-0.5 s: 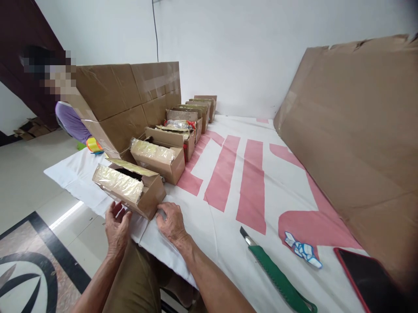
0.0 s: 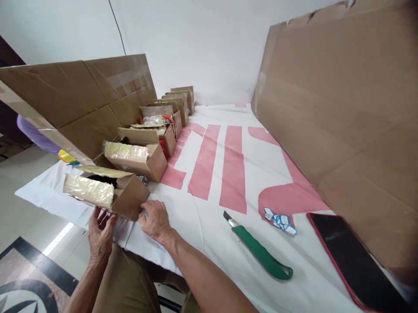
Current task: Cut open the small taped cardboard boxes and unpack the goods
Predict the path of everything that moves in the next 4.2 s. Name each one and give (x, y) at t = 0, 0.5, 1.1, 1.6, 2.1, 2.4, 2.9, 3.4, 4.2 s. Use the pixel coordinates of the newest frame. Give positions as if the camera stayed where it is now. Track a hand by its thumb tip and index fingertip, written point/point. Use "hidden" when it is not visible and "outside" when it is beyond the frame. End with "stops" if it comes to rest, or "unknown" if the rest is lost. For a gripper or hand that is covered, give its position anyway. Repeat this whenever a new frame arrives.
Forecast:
left hand: (115, 213)/(99, 203) (112, 214)/(98, 208) (117, 213)/(104, 204) (95, 205)/(78, 199) (100, 203)/(87, 196) (101, 204)/(90, 197) stops
right hand: (140, 217)/(137, 209) (146, 206)/(141, 202) (143, 216)/(138, 205) (144, 210)/(141, 202) (144, 205)/(143, 200) (151, 219)/(151, 214) (151, 222)/(149, 218) (153, 224)/(148, 221) (152, 225)/(147, 223)

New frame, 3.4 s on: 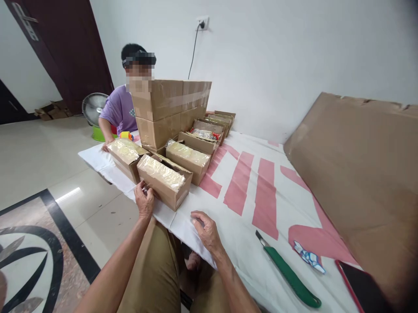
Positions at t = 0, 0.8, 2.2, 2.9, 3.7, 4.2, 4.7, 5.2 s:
small cardboard box with yellowish tape: (164, 180) (164, 180) (163, 180) (163, 178) (180, 170) (184, 163) stops
right hand: (195, 221)/(190, 216) (194, 221)/(189, 218) (175, 211)/(182, 196) (174, 206)/(182, 196) (190, 192)/(195, 184) unknown

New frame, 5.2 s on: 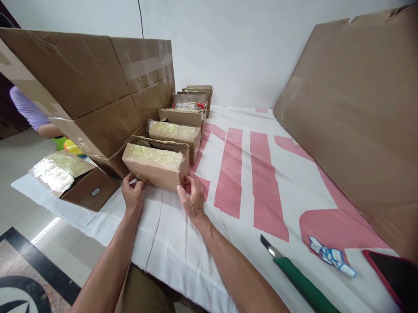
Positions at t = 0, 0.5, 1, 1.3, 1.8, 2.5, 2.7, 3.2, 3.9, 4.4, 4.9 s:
small cardboard box with yellowish tape: (75, 180) (75, 180) (75, 180) (88, 174) (165, 228) (205, 248) (207, 254) (206, 250) (209, 249) (203, 251) (201, 250)
green utility knife: (297, 280) (297, 280) (297, 280) (297, 280) (297, 280) (297, 280) (294, 269) (283, 256) (244, 241) (204, 221) (198, 222)
left hand: (140, 180)/(134, 173) (143, 182)/(134, 171) (36, 177)/(9, 167) (42, 169)/(46, 168) (103, 259)/(112, 244) (152, 244)/(153, 212) (152, 241)/(155, 210) (153, 241)/(153, 210) (165, 236)/(171, 205) (165, 240)/(172, 205) (162, 240)/(171, 207)
right hand: (177, 187)/(180, 179) (180, 185)/(181, 178) (129, 207)/(130, 199) unknown

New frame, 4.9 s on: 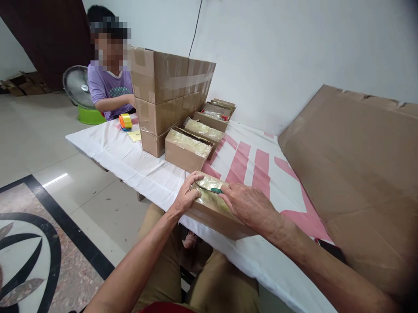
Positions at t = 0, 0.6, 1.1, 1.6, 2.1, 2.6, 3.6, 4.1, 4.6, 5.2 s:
small cardboard box with yellowish tape: (221, 207) (221, 207) (222, 207) (220, 209) (226, 210) (223, 214) (221, 214) (219, 215) (222, 215) (229, 210)
green utility knife: (221, 191) (249, 203) (278, 216) (312, 226) (274, 240) stops
left hand: (197, 195)/(204, 178) (197, 194)/(202, 179) (196, 194)/(202, 179) (196, 193)/(201, 178) (202, 199)/(191, 184) (203, 208)/(189, 203) (202, 205)/(188, 204) (200, 207)/(191, 209) (200, 209)/(191, 208) (201, 207)/(200, 205)
right hand: (223, 195)/(224, 197) (265, 209)/(261, 220) (284, 217)/(293, 229) (308, 226)/(296, 222) (272, 229)/(265, 223) (284, 263)/(280, 251) (278, 248)/(271, 246) (314, 252)/(305, 251) (322, 255)/(311, 251) (264, 227)/(251, 218)

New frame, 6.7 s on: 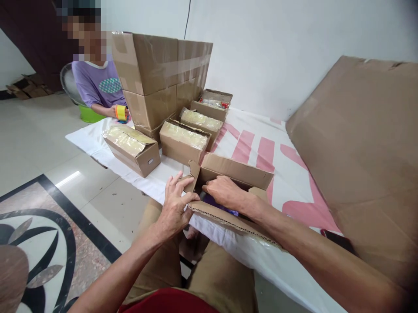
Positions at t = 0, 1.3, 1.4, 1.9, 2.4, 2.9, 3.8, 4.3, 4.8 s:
small cardboard box with yellowish tape: (230, 198) (229, 198) (229, 198) (229, 198) (229, 198) (229, 198) (232, 198) (227, 195) (163, 167)
purple tissue pack: (221, 205) (250, 109) (225, 92) (172, 152) (170, 159) (174, 159) (174, 159) (174, 159) hidden
left hand: (192, 201)/(199, 201) (194, 139)/(174, 100) (165, 139)/(152, 112) (177, 168)/(168, 158) unknown
right hand: (211, 191)/(207, 195) (254, 141)/(273, 83) (229, 125)/(251, 69) (175, 153)/(182, 141) (177, 163)/(178, 155) (242, 159)/(239, 154) (267, 250)/(270, 209) (248, 221)/(258, 197) (177, 192)/(189, 173)

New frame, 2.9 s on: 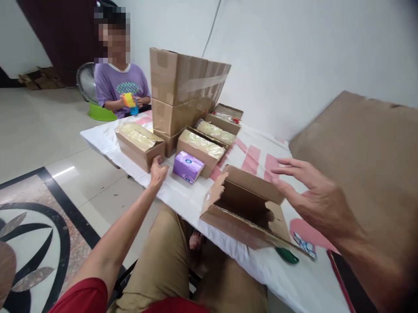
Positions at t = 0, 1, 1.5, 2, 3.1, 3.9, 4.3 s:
small cardboard box with yellowish tape: (244, 211) (251, 212) (245, 209) (183, 175) hidden (206, 149) (206, 149)
left hand: (167, 166)/(161, 156) (227, 208)/(221, 205) (215, 203)/(208, 191) (155, 168)/(156, 166) unknown
right hand: (272, 178)/(267, 173) (287, 268)/(287, 227) (267, 238)/(273, 213) (194, 201)/(205, 183) (206, 210)/(207, 195) (209, 207)/(206, 203) (205, 203)/(201, 203)

